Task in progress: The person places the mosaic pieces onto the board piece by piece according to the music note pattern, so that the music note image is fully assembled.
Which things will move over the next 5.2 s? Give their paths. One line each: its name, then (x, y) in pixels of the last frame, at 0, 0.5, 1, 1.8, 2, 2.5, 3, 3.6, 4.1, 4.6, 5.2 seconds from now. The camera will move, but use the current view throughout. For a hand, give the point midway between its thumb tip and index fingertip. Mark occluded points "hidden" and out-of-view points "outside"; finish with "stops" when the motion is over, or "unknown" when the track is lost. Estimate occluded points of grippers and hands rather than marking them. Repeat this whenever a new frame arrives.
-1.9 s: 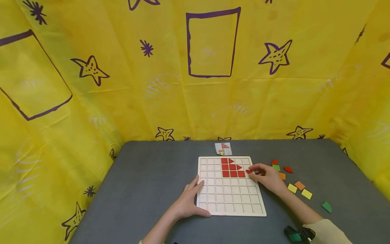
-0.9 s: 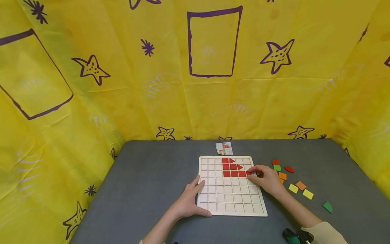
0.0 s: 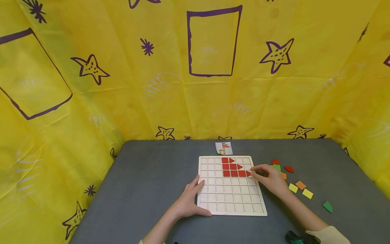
orange square tile: (281, 181) (281, 181) (279, 180) (275, 179) (275, 179) (274, 179) (267, 176) (237, 180) (228, 182) stops
right hand: (251, 174) (274, 177) (280, 182) (277, 182) (275, 182) (273, 181) (266, 178) (236, 183) (226, 184) (227, 184) (245, 175)

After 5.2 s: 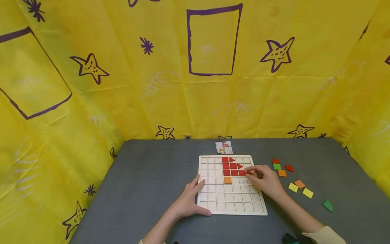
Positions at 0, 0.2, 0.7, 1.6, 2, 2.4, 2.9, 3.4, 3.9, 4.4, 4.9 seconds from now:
light green square tile: (277, 167) (277, 167) (277, 166) (268, 167) (259, 168) (237, 183) (229, 188) stops
right hand: (245, 175) (262, 169) (278, 168) (270, 169) (260, 171) (238, 186) (229, 192) (230, 192) (246, 184) (279, 175) (282, 175)

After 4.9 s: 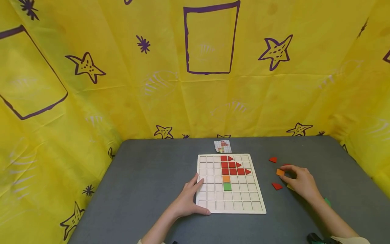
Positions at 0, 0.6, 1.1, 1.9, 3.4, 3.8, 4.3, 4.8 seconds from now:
orange square tile: (280, 173) (266, 175) (235, 193) (228, 196) stops
red quarter-circle tile: (277, 186) (277, 186) (277, 186) (277, 186) (274, 187) (270, 188) stops
right hand: (280, 174) (266, 176) (235, 196) (228, 202) (274, 188) (269, 190) (268, 192) (266, 192)

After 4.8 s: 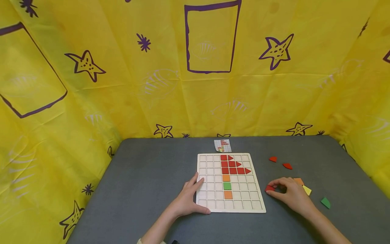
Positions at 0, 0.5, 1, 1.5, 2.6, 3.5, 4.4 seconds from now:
red quarter-circle tile: (269, 188) (249, 190) (231, 203) stops
yellow square tile: (291, 184) (291, 184) (291, 184) (291, 184) (291, 184) (284, 183) (227, 192)
right hand: (266, 191) (246, 193) (227, 207) (227, 206) (285, 184) (283, 185) (226, 195)

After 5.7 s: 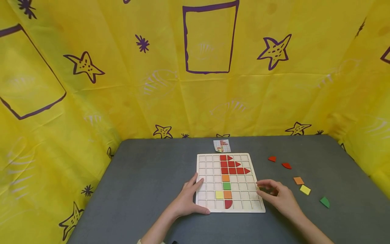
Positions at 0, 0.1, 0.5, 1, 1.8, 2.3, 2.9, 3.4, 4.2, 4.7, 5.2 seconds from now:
yellow square tile: (305, 190) (305, 190) (305, 190) (303, 190) (258, 189) (235, 195) (221, 203) stops
right hand: (256, 189) (265, 188) (296, 190) (304, 191) (258, 191) (235, 200) (221, 208) (220, 208) (223, 206) (242, 199) (264, 193)

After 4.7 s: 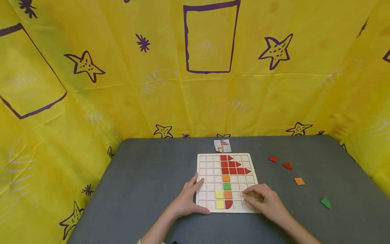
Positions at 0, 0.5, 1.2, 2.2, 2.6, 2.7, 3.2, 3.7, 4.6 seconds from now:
pale orange square tile: (299, 181) (299, 181) (299, 181) (293, 183) (280, 183) (275, 183) (252, 187) (230, 193) (211, 195)
right hand: (243, 199) (265, 194) (298, 182) (293, 184) (279, 185) (275, 185) (250, 189) (228, 195) (209, 200)

